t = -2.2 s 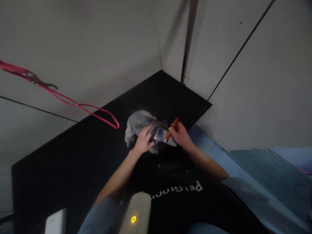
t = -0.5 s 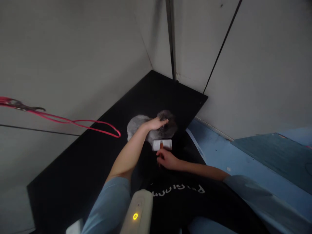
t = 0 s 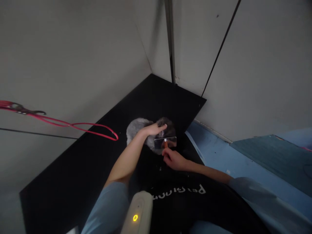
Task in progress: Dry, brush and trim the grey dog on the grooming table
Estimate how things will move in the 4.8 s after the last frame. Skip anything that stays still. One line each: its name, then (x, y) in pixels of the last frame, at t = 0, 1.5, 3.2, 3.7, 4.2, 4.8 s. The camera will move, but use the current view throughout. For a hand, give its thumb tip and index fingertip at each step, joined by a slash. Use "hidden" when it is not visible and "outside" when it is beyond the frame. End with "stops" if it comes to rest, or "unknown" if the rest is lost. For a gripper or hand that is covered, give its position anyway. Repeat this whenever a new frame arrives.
slicker brush with orange wooden handle: (166, 144) (168, 167) (171, 125) (175, 118) (164, 123) (167, 116)
left hand: (167, 126)/(166, 128) (161, 139)/(162, 143) (155, 141)/(153, 141) (165, 125)/(163, 127) (162, 113)/(161, 114) (159, 113)/(158, 112)
right hand: (165, 159)/(161, 158) (168, 176)/(164, 175) (160, 139)/(160, 138) (166, 132)/(167, 126) (173, 125)/(173, 126) (171, 120)/(173, 120)

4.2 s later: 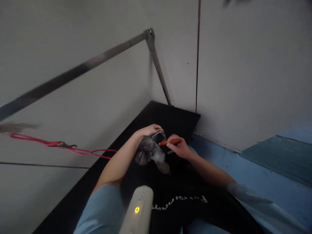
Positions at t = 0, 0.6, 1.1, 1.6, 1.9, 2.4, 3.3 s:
slicker brush with orange wooden handle: (163, 141) (165, 135) (170, 131) (164, 132) (160, 134) (158, 142) (153, 155)
small grey dog: (152, 151) (152, 153) (154, 152) (154, 154) (148, 156) (144, 150) (148, 150)
left hand: (162, 133)/(162, 134) (159, 133)/(159, 133) (159, 134)/(159, 133) (157, 137)/(158, 135) (156, 141)/(153, 141) (148, 136)/(147, 141) (148, 137)/(148, 142)
right hand: (170, 142)/(171, 142) (169, 138)/(170, 137) (172, 132)/(174, 132) (168, 131)/(170, 130) (163, 138)/(165, 137) unknown

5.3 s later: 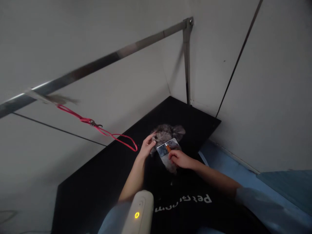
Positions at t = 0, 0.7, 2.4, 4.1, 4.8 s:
slicker brush with orange wooden handle: (168, 149) (163, 149) (162, 160) (184, 142) (171, 144)
small grey dog: hidden (166, 141) (157, 145) (164, 147) (164, 147)
right hand: (172, 159)/(168, 160) (170, 165)/(166, 169) (169, 167)/(167, 170) (181, 141)/(184, 144) (174, 142)/(174, 144)

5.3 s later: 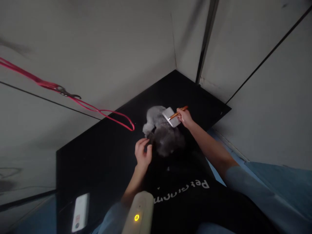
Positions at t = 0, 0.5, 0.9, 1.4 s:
slicker brush with orange wooden handle: (173, 116) (168, 118) (165, 109) (153, 125)
small grey dog: (162, 132) (162, 127) (162, 126) (145, 142)
left hand: (151, 146)/(151, 142) (166, 149)/(169, 142) (163, 151)/(168, 145) (124, 156)/(128, 154)
right hand: (172, 113)/(177, 116) (162, 113)/(166, 114) (158, 109)/(162, 110) (153, 108)/(158, 111)

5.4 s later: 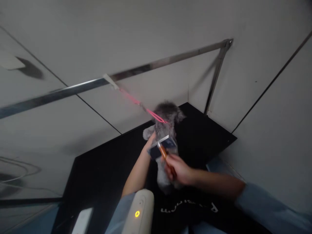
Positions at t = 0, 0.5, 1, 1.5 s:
slicker brush with orange wooden handle: (163, 151) (167, 166) (171, 186) (174, 175)
small grey dog: hidden (157, 142) (161, 150) (158, 146)
right hand: (163, 155)/(162, 160) (165, 168)/(167, 173) (168, 182)/(171, 188) (174, 178)/(175, 185)

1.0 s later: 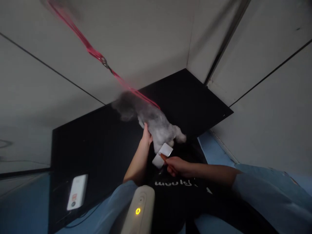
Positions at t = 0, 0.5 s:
slicker brush with orange wooden handle: (163, 157) (167, 147)
left hand: (144, 122)/(155, 120) (153, 128)/(164, 132)
right hand: (160, 154)/(163, 159) (166, 150)/(168, 155)

